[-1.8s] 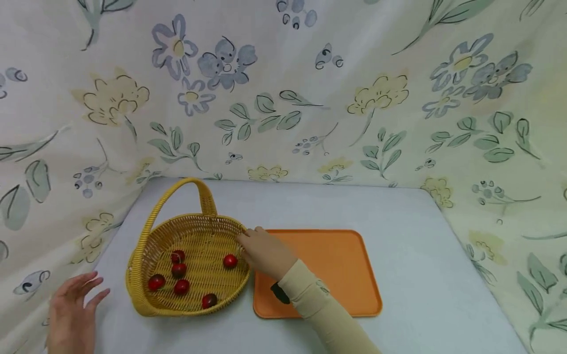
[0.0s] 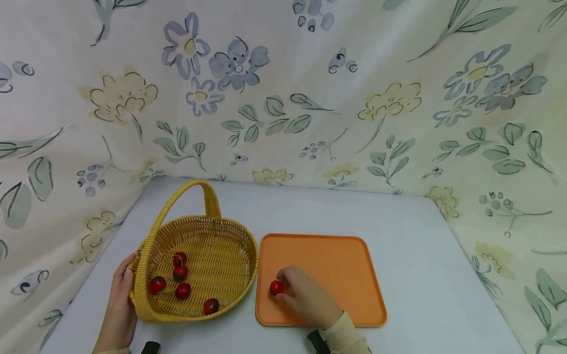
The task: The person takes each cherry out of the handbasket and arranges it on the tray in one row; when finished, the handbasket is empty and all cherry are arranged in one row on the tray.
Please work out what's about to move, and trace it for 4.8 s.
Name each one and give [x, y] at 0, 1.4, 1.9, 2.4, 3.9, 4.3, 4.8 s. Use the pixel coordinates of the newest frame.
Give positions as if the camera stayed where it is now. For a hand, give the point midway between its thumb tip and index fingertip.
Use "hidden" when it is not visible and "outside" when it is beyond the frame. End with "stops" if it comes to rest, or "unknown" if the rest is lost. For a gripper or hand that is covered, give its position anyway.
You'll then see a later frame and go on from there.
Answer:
red cherry: [276, 287] [267, 306] stops
dark red cherry: [211, 307] [211, 307] [211, 307] [210, 309] [288, 305] [286, 308] [284, 308]
right hand: [273, 291] [234, 279] [203, 306] [209, 313] [286, 312] stops

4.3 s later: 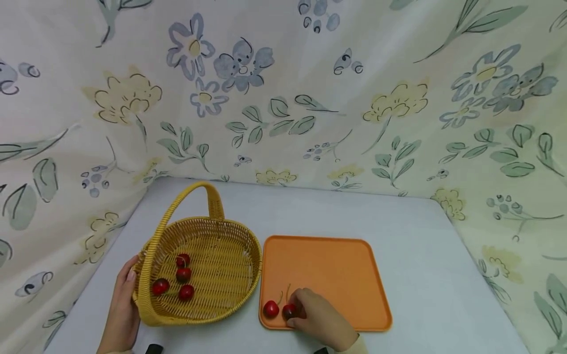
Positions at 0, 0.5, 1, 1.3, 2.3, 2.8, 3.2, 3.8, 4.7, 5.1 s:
dark red cherry: [183, 275] [183, 275] [183, 275] [183, 275] [187, 272] [260, 254] [307, 290] [304, 314] [303, 319] [301, 320]
right hand: [288, 320] [288, 319] [279, 295] [233, 278] [187, 277] [257, 260] [305, 293] [304, 319] [300, 321] [308, 302]

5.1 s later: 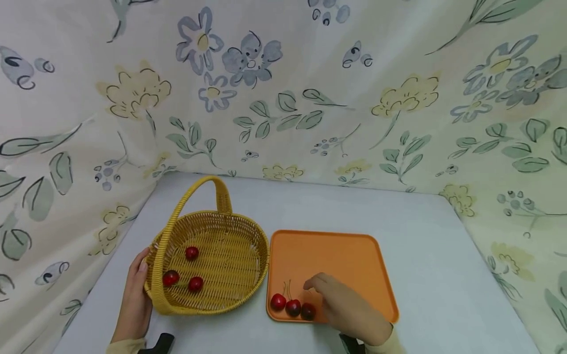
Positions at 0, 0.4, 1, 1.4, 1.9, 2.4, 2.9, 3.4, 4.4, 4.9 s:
red cherry: [195, 284] [195, 284] [195, 284] [213, 274] [238, 261] [317, 289] [331, 311] [320, 304] [324, 312] hidden
right hand: [315, 295] [275, 261] [185, 288] [190, 291] [229, 270] [310, 294] [324, 313] [315, 309] [318, 315] [288, 277]

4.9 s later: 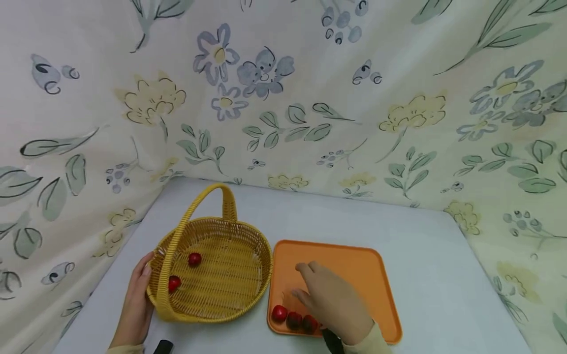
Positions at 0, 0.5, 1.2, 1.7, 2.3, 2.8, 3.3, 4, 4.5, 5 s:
red cherry: [195, 260] [196, 260] [198, 261] [274, 280] [340, 311] [340, 321] [341, 324] stops
dark red cherry: [174, 283] [174, 283] [174, 283] [174, 283] [174, 283] [174, 283] [174, 283] [174, 283] [174, 283] [212, 272]
right hand: [291, 286] [186, 264] [193, 268] [265, 286] [334, 315] [336, 327] [338, 328] [312, 291] [182, 282] [163, 296]

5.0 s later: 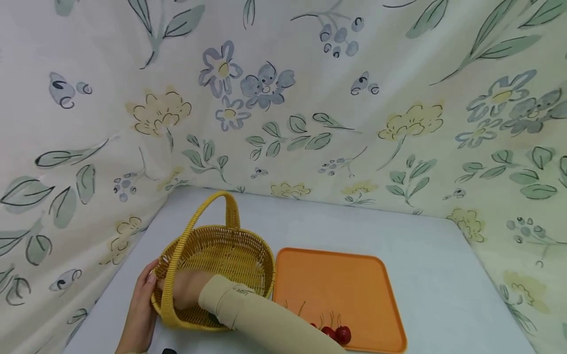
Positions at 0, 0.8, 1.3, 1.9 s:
dark red cherry: [215, 278] [289, 255] [362, 304] [359, 330]
right hand: [167, 301] [278, 261] [357, 304] [356, 333]

